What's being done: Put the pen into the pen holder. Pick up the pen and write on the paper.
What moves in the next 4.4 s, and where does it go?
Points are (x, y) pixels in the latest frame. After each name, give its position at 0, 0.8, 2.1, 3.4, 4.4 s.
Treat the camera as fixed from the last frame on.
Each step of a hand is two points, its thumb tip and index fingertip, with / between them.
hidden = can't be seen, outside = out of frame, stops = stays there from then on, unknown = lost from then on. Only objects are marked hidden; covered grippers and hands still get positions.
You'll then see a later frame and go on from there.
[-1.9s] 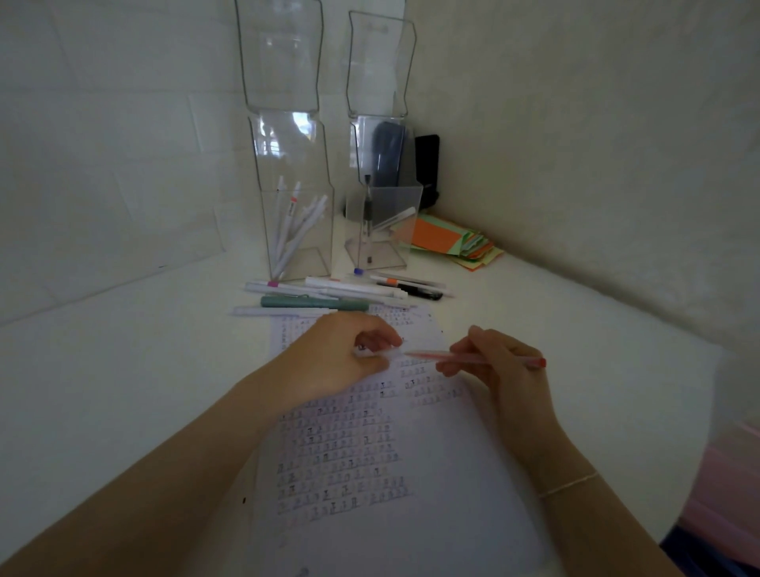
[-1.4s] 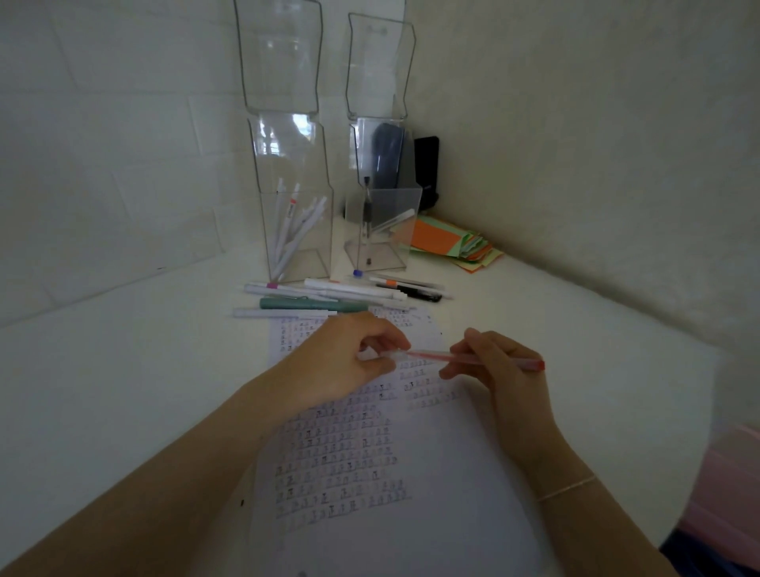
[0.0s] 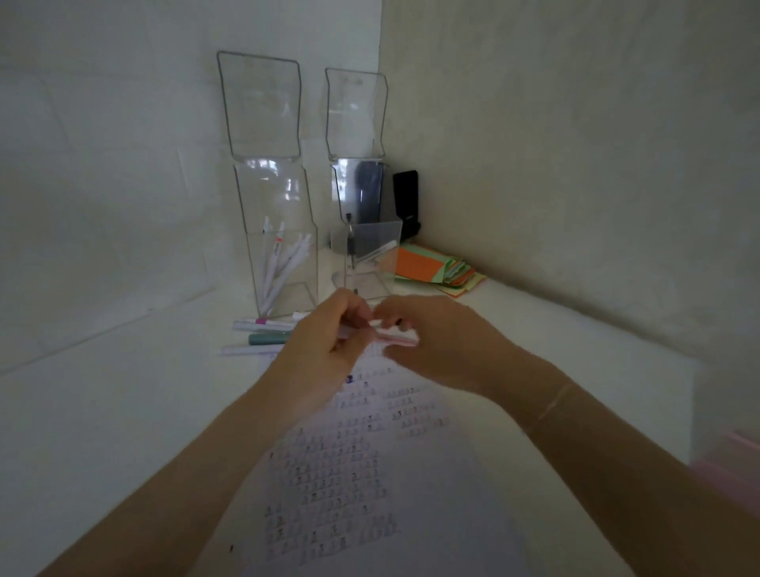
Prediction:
pink pen with red end: (380, 335) (363, 256) (380, 254) stops
white click pen with blue label: (349, 331) (349, 331) (335, 274) (414, 311) (459, 382)
left hand: (375, 326)/(374, 323) (311, 352)/(317, 342) (331, 314)/(338, 331) (363, 330)/(343, 310) (386, 398)/(390, 363)
right hand: (384, 337)/(375, 323) (367, 214)/(367, 212) (353, 303)/(355, 305) (415, 251)/(417, 304) (401, 381)/(412, 408)

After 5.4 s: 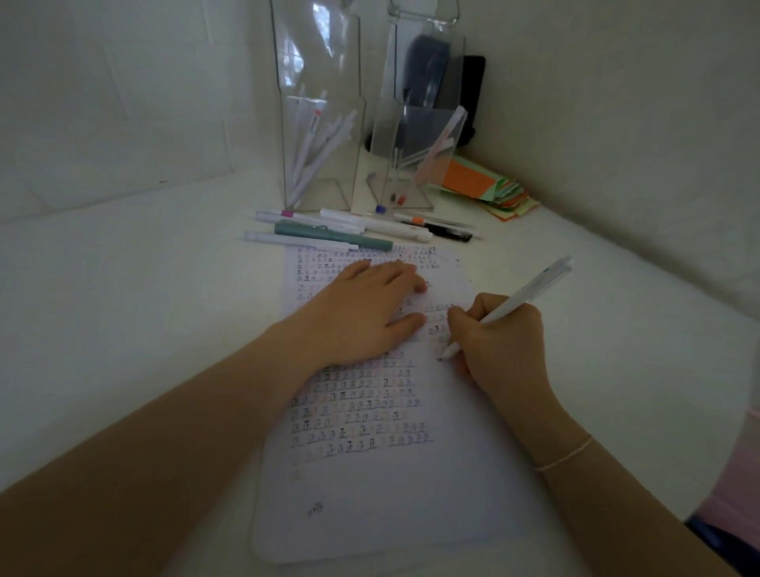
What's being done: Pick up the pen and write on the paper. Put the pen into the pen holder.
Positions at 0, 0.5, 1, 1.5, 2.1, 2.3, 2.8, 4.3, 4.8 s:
white click pen with blue label: (506, 307) (500, 306) (503, 240) (470, 225) outside (311, 96) (299, 145) stops
green pen: (334, 237) (334, 237) (334, 237) (334, 237) (334, 237) (334, 237) (334, 237) (460, 174) (527, 307)
green pen cap: hidden hidden hidden hidden hidden hidden hidden (354, 230) (411, 295)
left hand: (424, 313)/(429, 276) (423, 312)/(428, 278) (466, 273)/(466, 249) (442, 269)/(452, 270) (346, 245)/(348, 223) (333, 249)/(348, 233) (325, 267)/(339, 243) (377, 216)/(376, 231) (446, 309)/(407, 300)
right hand: (453, 310)/(470, 334) (454, 306)/(474, 333) (467, 197)/(458, 247) (510, 150)/(472, 214) outside (315, 47)/(318, 40) (353, 68)/(345, 73) (430, 145)/(417, 181) (453, 298)/(466, 327)

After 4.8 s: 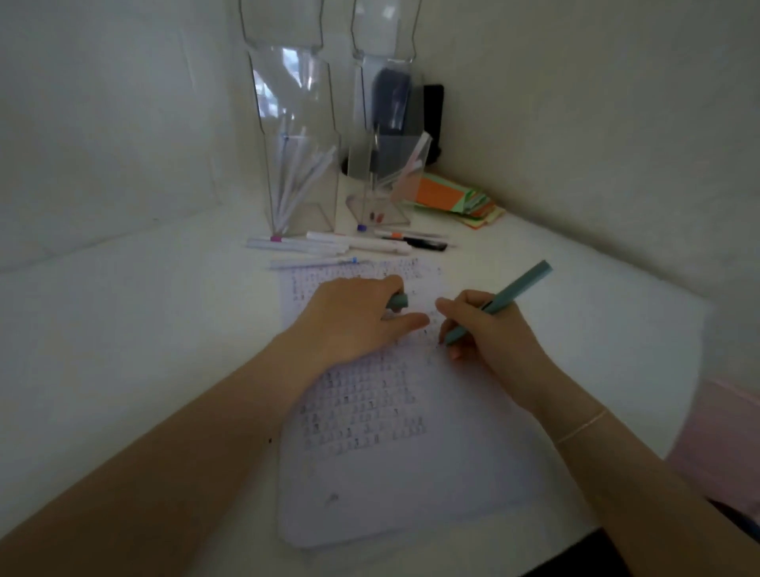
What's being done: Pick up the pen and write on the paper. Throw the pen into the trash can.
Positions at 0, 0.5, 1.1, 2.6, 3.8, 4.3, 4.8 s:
green pen: (498, 302) (493, 311) (500, 315) (503, 313) (480, 321) outside outside
green pen cap: (397, 302) (398, 305) (398, 304) (402, 303) (430, 315) (744, 372) outside
left hand: (429, 312)/(394, 307) (430, 327)/(398, 306) (428, 328)/(397, 308) (416, 306)/(401, 308) (440, 322)/(443, 330) (645, 378)/(658, 352) (691, 384)/(683, 378)
right hand: (435, 301)/(448, 325) (441, 320)/(454, 338) (447, 307)/(464, 336) (460, 294)/(455, 296) (450, 292)/(444, 310) outside outside

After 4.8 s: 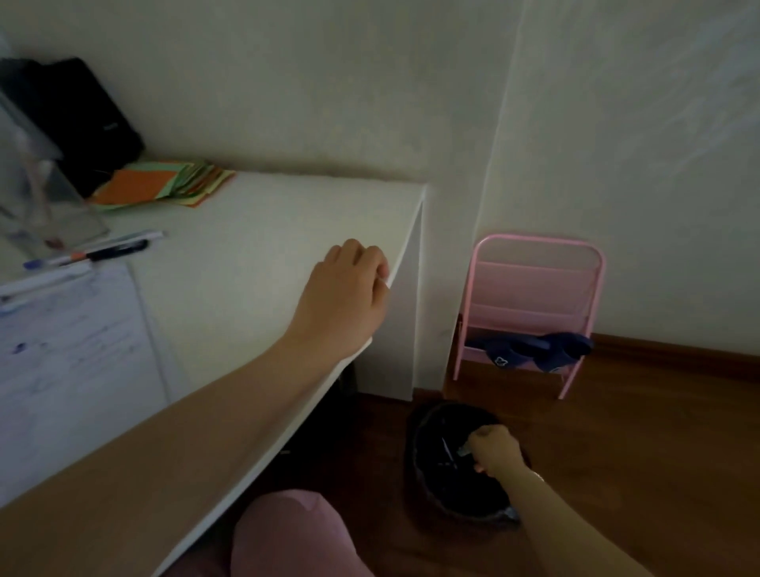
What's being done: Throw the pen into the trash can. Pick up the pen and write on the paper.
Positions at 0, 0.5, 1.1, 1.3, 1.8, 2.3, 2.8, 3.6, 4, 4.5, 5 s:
white click pen with blue label: outside outside outside outside outside outside outside (135, 297) (128, 308) (132, 308) (125, 309)
left hand: (376, 278)/(376, 274) (378, 274)/(379, 272) outside outside outside outside outside (17, 365)/(58, 314) (9, 371)/(58, 315) stops
right hand: (472, 446)/(471, 454) (480, 281)/(464, 273) (11, 294)/outside outside outside outside outside (82, 326)/(106, 347) (89, 338)/(95, 354) (92, 339)/(121, 353) (92, 342)/(94, 359)

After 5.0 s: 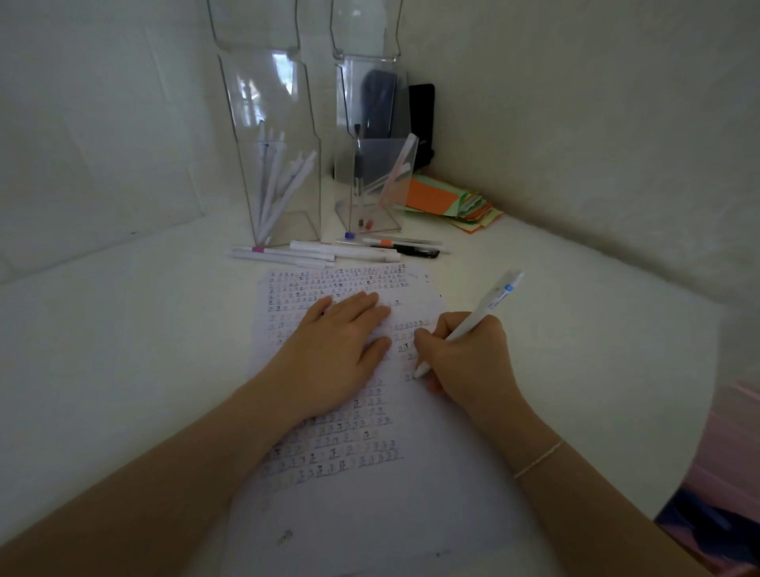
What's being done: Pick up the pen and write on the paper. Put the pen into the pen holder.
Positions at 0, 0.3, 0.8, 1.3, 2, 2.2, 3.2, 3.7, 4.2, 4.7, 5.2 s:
white click pen with blue label: (470, 322) (476, 318) (461, 314) (440, 288) (262, 169) (257, 180) hidden hidden hidden hidden hidden
white click pen with blue label: (280, 259) (280, 259) (280, 259) (280, 259) (280, 259) (280, 259) (302, 249) (351, 240) (472, 285) (485, 318) (481, 317)
left hand: (390, 337)/(392, 296) (391, 337)/(387, 327) (415, 338)/(404, 339) (392, 312)/(380, 315) (290, 280)/(284, 285) (289, 282)/(284, 284) (288, 250)/(294, 254) (357, 249)/(361, 234) (378, 317)/(381, 282) (381, 333)/(379, 288) (382, 332)/(378, 287)
right hand: (422, 334)/(433, 354) (420, 323)/(437, 346) (478, 263)/(440, 310) (471, 244)/(444, 277) (263, 129)/(265, 142) (290, 86)/(286, 98) (318, 230)/(319, 240) (342, 180)/(304, 235) (412, 291)/(417, 281) (437, 321)/(448, 345) (438, 322)/(455, 347)

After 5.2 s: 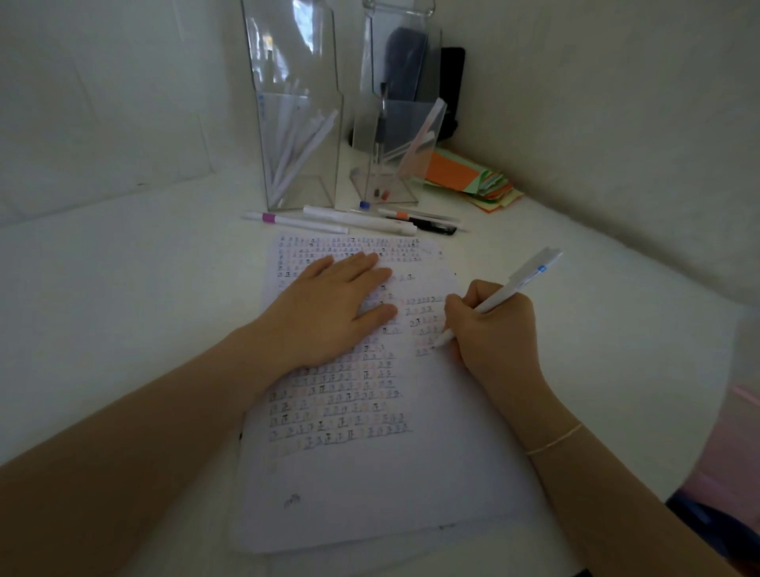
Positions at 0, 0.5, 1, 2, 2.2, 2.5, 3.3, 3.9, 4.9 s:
white click pen with blue label: (499, 297) (499, 297) (499, 297) (479, 284) (440, 233) outside (285, 139) stops
white pen with purple band: (296, 222) (296, 222) (296, 222) (296, 222) (296, 222) (296, 222) (296, 222) (314, 220) (432, 224)
left hand: (395, 305)/(393, 260) (396, 308)/(394, 260) (400, 304)/(393, 273) (426, 315)/(420, 313) (404, 262)/(400, 238) (347, 260)/(326, 225) (350, 262)/(328, 243) (336, 251)/(317, 221) (403, 254)/(419, 264)
right hand: (453, 300)/(469, 326) (453, 302)/(470, 325) (453, 297)/(468, 322) (539, 233)/(501, 277) (484, 189)/(471, 207) outside (332, 213)/(327, 215) (335, 222)/(345, 214) (384, 218)/(391, 250)

